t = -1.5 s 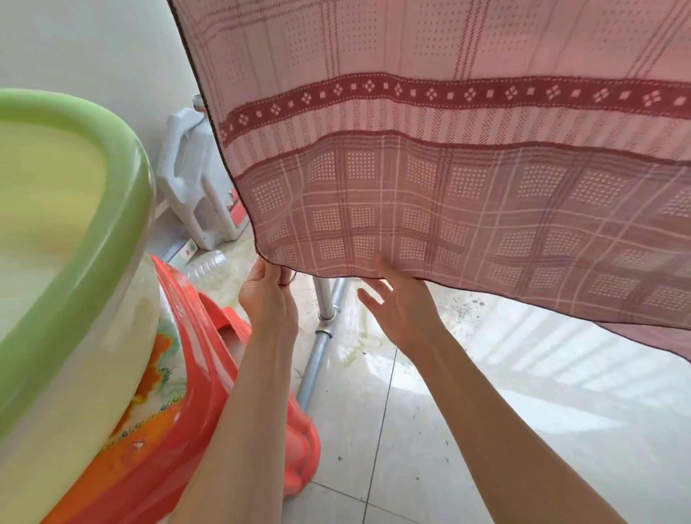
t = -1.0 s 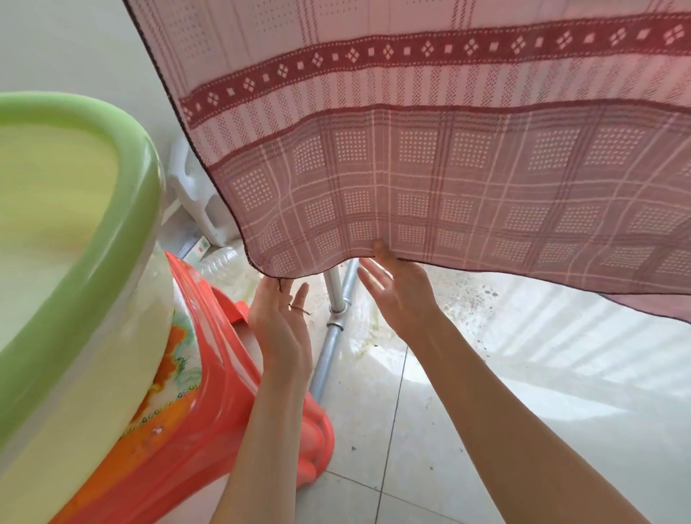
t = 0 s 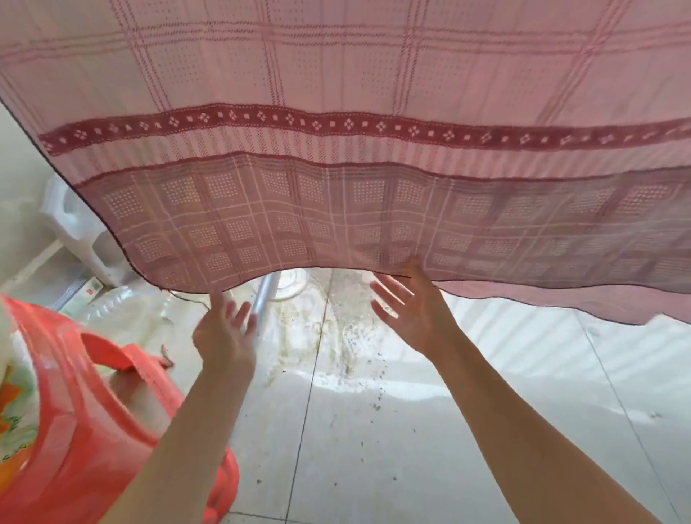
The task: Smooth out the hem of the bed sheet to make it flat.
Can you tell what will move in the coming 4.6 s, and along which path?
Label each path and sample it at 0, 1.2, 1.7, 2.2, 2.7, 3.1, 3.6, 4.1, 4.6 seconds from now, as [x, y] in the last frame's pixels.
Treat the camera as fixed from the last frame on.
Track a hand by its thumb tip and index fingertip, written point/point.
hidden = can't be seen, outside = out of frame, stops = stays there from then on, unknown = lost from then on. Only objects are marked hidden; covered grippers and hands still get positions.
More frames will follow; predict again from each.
pink patterned bed sheet: [362, 140] [600, 174] [569, 173] [523, 165] [463, 162] [516, 153] [667, 144] outside outside
left hand: [223, 289]/[229, 295] [457, 270]/[459, 261] [455, 257]/[457, 254] [366, 242]/[385, 228] [374, 278]/[384, 269] [334, 264]/[348, 257] [620, 345]/[615, 343] [625, 334]/[629, 328] [612, 315]/[623, 311]
right hand: [406, 258]/[385, 264] [690, 296]/outside [648, 289]/[643, 275] [675, 293]/[659, 286] outside/[664, 286] [642, 314]/[636, 306] [663, 337]/[642, 327] outside outside

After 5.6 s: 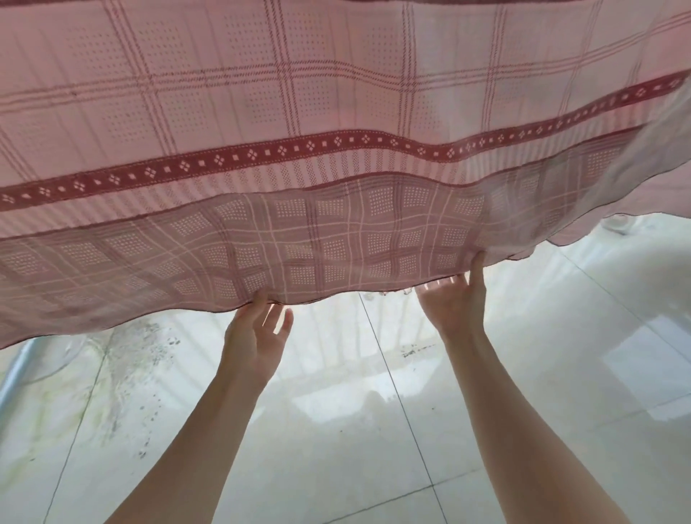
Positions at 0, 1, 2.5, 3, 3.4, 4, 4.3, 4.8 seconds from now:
pink patterned bed sheet: [324, 146] [274, 160] [283, 163] [254, 159] [261, 163] [299, 159] [311, 143] [350, 123]
left hand: [270, 290]/[264, 291] [221, 303]/[219, 295] [219, 286]/[218, 279] [196, 297]/[196, 286] [234, 295]/[230, 286] [225, 292]/[215, 283] [237, 297]/[229, 289] [345, 265]/[347, 256]
right hand: [468, 243]/[443, 238] [380, 254]/[358, 241] [419, 234]/[411, 252] [376, 228]/[373, 228] [403, 245]/[399, 241] [402, 253]/[402, 247] [420, 249]/[422, 239] [437, 254]/[433, 247]

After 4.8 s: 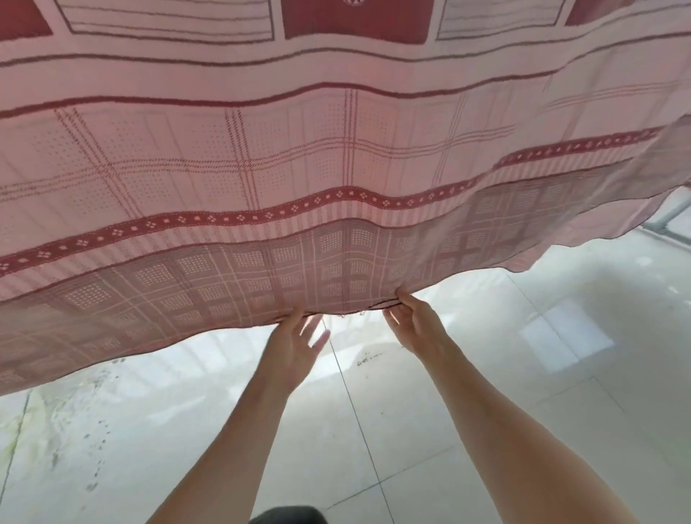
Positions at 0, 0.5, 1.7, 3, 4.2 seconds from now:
pink patterned bed sheet: [313, 162] [443, 160] [405, 159] [433, 169] [494, 155]
left hand: [307, 306]/[309, 298] [369, 285]/[369, 285] [351, 299]/[350, 292] [357, 300]/[357, 294] [501, 266]/[495, 263]
right hand: [392, 291]/[388, 285] [510, 236]/[486, 237] [485, 246]/[481, 243] [503, 256]/[518, 259] [506, 260]/[495, 256]

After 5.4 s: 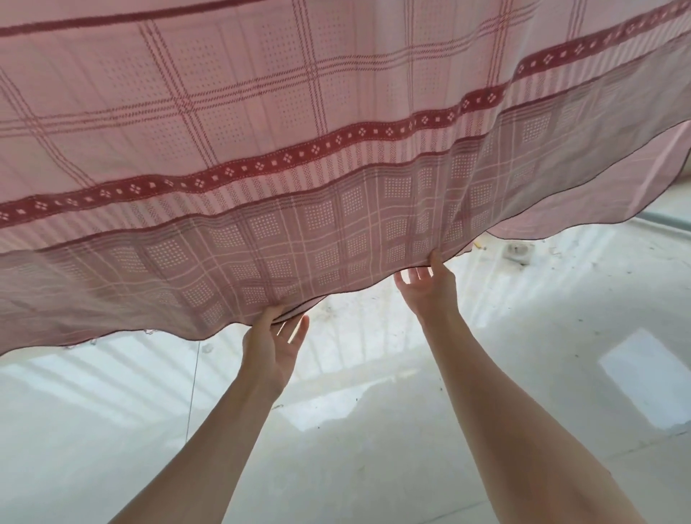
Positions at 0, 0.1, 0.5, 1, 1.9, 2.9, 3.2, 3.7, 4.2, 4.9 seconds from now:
pink patterned bed sheet: [313, 151] [305, 156] [315, 153] [323, 154] [359, 152] [448, 147] [444, 146] [454, 148] [471, 144] [499, 122]
left hand: [288, 306]/[287, 300] [288, 305]/[287, 301] [311, 292]/[308, 291] [299, 299]/[302, 295] [368, 309]/[369, 292] [388, 285]/[390, 282] [383, 285]/[384, 282] [420, 279]/[420, 269] [409, 266]/[411, 266] [435, 264]/[435, 246]
right hand: [426, 248]/[420, 243] [427, 247]/[422, 243] [458, 249]/[458, 244] [466, 250]/[471, 245] [486, 275]/[491, 265] [572, 205]/[556, 207] [559, 234]/[552, 233] [599, 244]/[603, 248] [580, 267]/[583, 263] [581, 255]/[585, 247]

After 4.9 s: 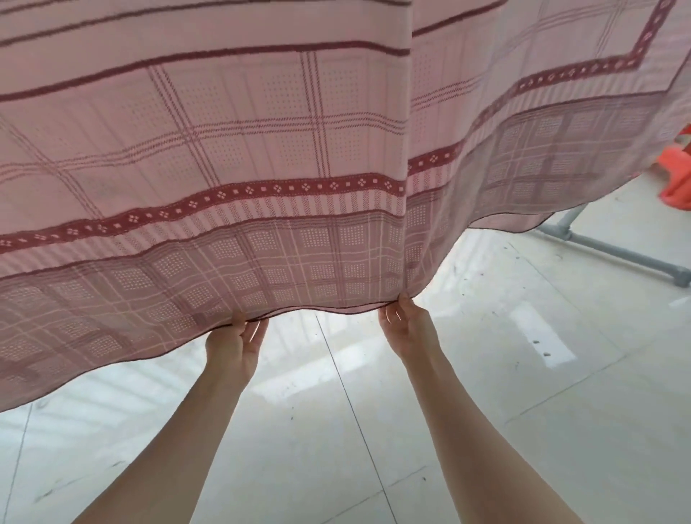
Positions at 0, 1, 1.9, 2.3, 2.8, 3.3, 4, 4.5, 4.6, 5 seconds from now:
pink patterned bed sheet: [302, 162] [322, 141] [325, 121] [370, 117] [329, 112] [317, 113] [331, 116] [355, 110] [360, 113] [397, 114]
left hand: [248, 316]/[244, 299] [383, 274]/[387, 266] [355, 300]/[365, 299] [363, 284]/[368, 281] [363, 276]/[358, 274] [359, 274]/[355, 273] [340, 294]/[342, 290] [403, 255]/[404, 250] [432, 249]/[432, 244] [494, 232]/[490, 224]
right hand: [392, 295]/[393, 288] [399, 274]/[411, 272] [495, 214]/[479, 207] [509, 230]/[514, 225] [514, 224]/[516, 221] [516, 222]/[518, 219] [518, 225]/[518, 217] [513, 238]/[517, 227] [509, 241]/[513, 232] [516, 246]/[514, 234]

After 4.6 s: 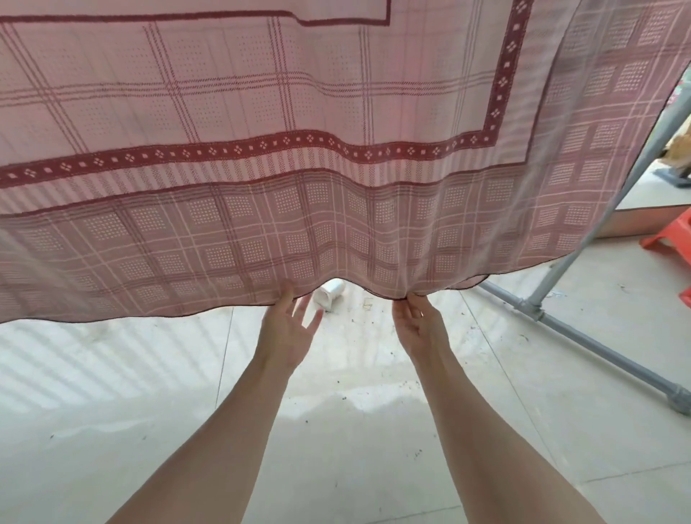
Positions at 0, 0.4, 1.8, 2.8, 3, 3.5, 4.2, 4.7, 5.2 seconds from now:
pink patterned bed sheet: [313, 146] [354, 153] outside outside outside outside hidden hidden hidden
left hand: [296, 281]/[298, 275] [380, 278]/[381, 270] [438, 302]/[421, 276] unknown
right hand: [402, 294]/[405, 283] [407, 301]/[408, 287] [550, 279]/[565, 293] unknown

